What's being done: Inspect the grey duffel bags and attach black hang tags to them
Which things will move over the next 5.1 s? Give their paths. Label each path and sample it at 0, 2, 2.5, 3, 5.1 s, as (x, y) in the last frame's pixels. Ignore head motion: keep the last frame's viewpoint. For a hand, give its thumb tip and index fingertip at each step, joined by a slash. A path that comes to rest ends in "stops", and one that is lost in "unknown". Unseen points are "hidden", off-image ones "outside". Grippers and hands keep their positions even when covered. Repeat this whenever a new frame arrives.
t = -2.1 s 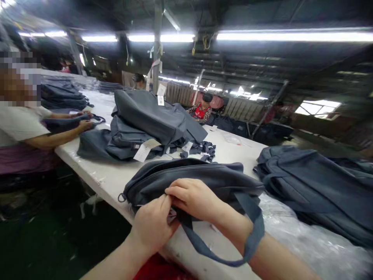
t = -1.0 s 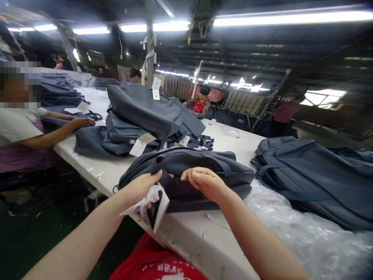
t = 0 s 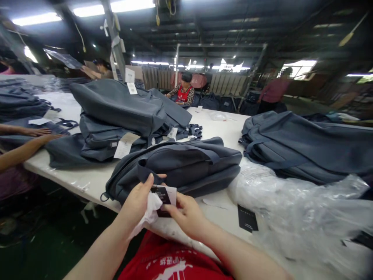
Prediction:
grey duffel bag: (175, 173) hidden hidden (168, 177) (164, 199)
black hang tag with white card: (164, 199) hidden hidden hidden (148, 259)
folded grey shoulder strap: hidden (195, 136) (189, 126) (176, 104) (136, 205)
crumpled white cloth: (149, 212) hidden hidden hidden (107, 252)
right hand: (170, 209)/(165, 198) (192, 133)/(193, 133) unknown

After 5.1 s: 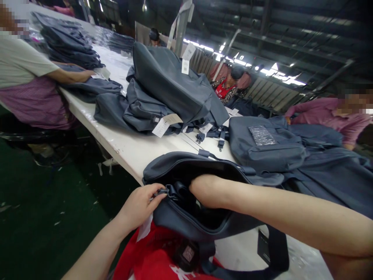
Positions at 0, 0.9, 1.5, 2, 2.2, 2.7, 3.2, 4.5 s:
grey duffel bag: (207, 198) (202, 195) (201, 190) (202, 193) (202, 192) (203, 193) (208, 194) (267, 218)
black hang tag with white card: (186, 254) (185, 249) (184, 248) (184, 247) (185, 248) (184, 249) (191, 248) outside
folded grey shoulder strap: (175, 191) (156, 189) hidden hidden hidden hidden (184, 197) (252, 226)
crumpled white cloth: (145, 226) (141, 202) (140, 191) (144, 196) (144, 196) (144, 196) hidden (241, 228)
right hand: (192, 198)/(188, 198) (163, 189)/(167, 189) (150, 179)/(154, 180) (153, 179)/(155, 181) (153, 177)/(155, 177) (154, 181)/(157, 183) (198, 202)/(198, 187) (277, 201)/(265, 202)

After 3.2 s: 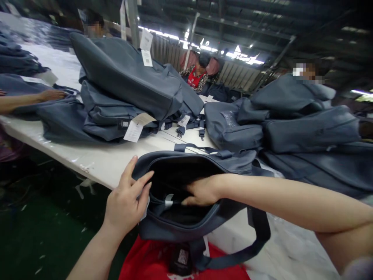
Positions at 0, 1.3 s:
grey duffel bag: (192, 193) (246, 205)
black hang tag with white card: (181, 258) (271, 268)
folded grey shoulder strap: (169, 202) (232, 221)
left hand: (147, 184)/(151, 175) (227, 192)/(230, 184)
right hand: (184, 204)/(183, 187) (251, 188)/(242, 189)

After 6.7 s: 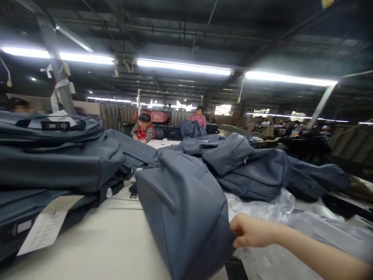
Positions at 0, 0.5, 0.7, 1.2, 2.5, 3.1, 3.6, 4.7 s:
grey duffel bag: (184, 210) (185, 219) (182, 219) (130, 214) (125, 261) (126, 264) (157, 252) (159, 247)
crumpled white cloth: hidden hidden hidden outside hidden outside (126, 255) (152, 249)
right hand: (243, 249)/(245, 250) (203, 181)/(209, 185) (190, 177)/(196, 178) (169, 183)/(173, 176) (143, 221)/(155, 212) (184, 240)/(162, 197) (184, 220)/(189, 224) (189, 221)/(186, 228)

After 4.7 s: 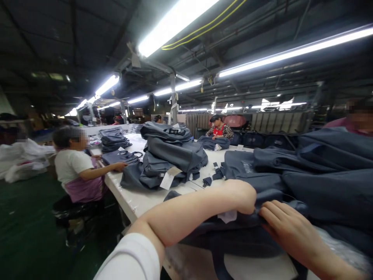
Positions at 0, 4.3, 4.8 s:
grey duffel bag: (233, 218) (199, 213) hidden
left hand: (253, 210)/(247, 203) (171, 192)/(166, 187) unknown
right hand: (266, 216)/(262, 219) (195, 198)/(200, 199) (207, 166)/(208, 164)

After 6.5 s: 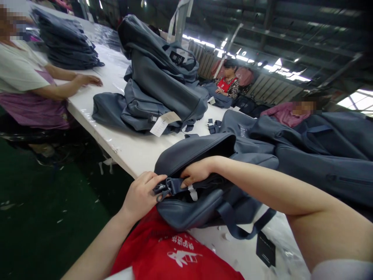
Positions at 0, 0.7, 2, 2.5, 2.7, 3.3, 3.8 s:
grey duffel bag: (210, 180) (210, 182) (207, 183) (217, 198) (219, 191) (230, 190) (229, 189)
folded grey shoulder strap: (174, 187) hidden (165, 187) (194, 204) (211, 203) hidden hidden
left hand: (166, 190)/(165, 179) (163, 180)/(161, 178) (156, 191)/(154, 191) (186, 183)/(194, 168) (200, 178)/(205, 167) (257, 173)/(251, 168) (252, 173)/(240, 168)
right hand: (182, 188)/(184, 188) (166, 189)/(169, 185) (173, 185)/(178, 181) (204, 241)/(204, 200) (237, 204)/(236, 189) (261, 213)/(252, 194) (257, 218)/(248, 195)

